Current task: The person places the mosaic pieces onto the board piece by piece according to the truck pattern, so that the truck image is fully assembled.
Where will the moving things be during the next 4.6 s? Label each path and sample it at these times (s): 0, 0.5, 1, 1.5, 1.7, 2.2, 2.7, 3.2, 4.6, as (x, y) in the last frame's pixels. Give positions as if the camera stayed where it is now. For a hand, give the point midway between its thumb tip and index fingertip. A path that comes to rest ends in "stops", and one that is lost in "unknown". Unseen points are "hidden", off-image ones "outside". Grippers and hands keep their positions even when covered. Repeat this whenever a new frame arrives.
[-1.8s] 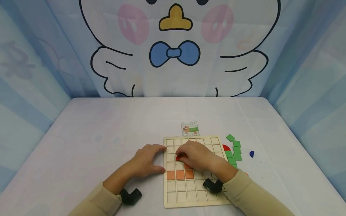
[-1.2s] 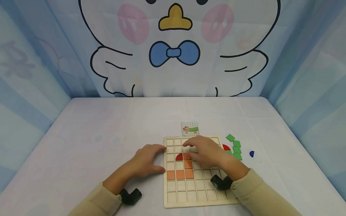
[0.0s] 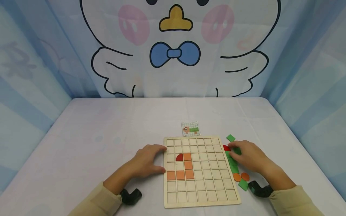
red quarter-circle tile: (227, 148) (227, 148) (226, 146) (226, 145) (225, 144) (224, 142) stops
right hand: (228, 149) (227, 150) (227, 149) (225, 145) (224, 144) (223, 142) (223, 139) stops

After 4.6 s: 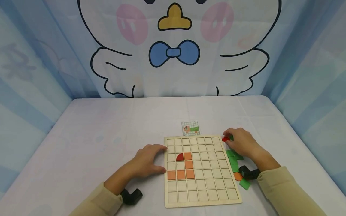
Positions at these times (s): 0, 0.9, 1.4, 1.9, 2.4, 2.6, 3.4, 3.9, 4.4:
red quarter-circle tile: (225, 139) (226, 139) (215, 140) (198, 147) (183, 157) (179, 160) (172, 165) stops
right hand: (225, 137) (226, 138) (215, 140) (199, 146) (185, 156) (181, 158) (173, 164) stops

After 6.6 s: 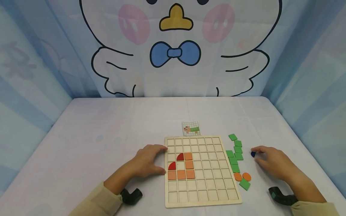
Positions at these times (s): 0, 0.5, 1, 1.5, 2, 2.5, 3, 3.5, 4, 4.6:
small blue semicircle tile: (253, 154) (253, 157) (251, 156) (244, 153) (231, 152) (214, 152) (199, 155) (186, 162) (180, 165) (179, 166)
right hand: (254, 154) (252, 155) (251, 156) (244, 153) (231, 151) (214, 151) (199, 154) (187, 160) (181, 162) (181, 163)

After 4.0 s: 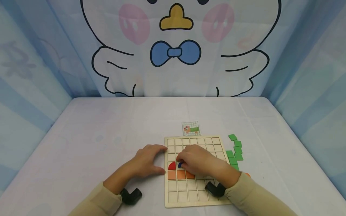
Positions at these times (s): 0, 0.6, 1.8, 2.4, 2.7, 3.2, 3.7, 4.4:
right hand: (181, 162) (180, 163) (181, 163) (180, 164) (180, 163) (181, 163) (189, 158) (206, 155)

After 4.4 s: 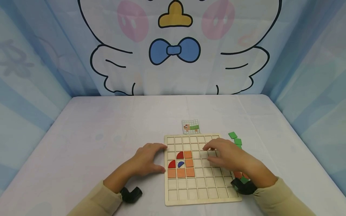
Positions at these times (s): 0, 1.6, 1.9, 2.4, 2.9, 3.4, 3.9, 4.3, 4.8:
green square tile: (232, 135) (232, 135) (233, 136) (231, 135) (230, 135) (230, 135) (220, 141) (211, 150) (203, 159)
right hand: (206, 153) (236, 137) (234, 135) (232, 133) (231, 135) (230, 134) (221, 141) (212, 150) (204, 157)

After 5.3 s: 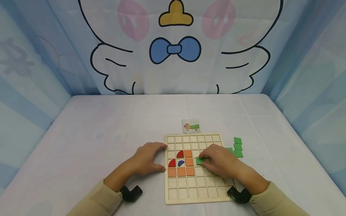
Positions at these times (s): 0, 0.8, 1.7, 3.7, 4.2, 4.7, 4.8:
green square tile: (238, 140) (238, 140) (238, 140) (231, 140) stops
right hand: (201, 159) (199, 160) (210, 152) (230, 138) stops

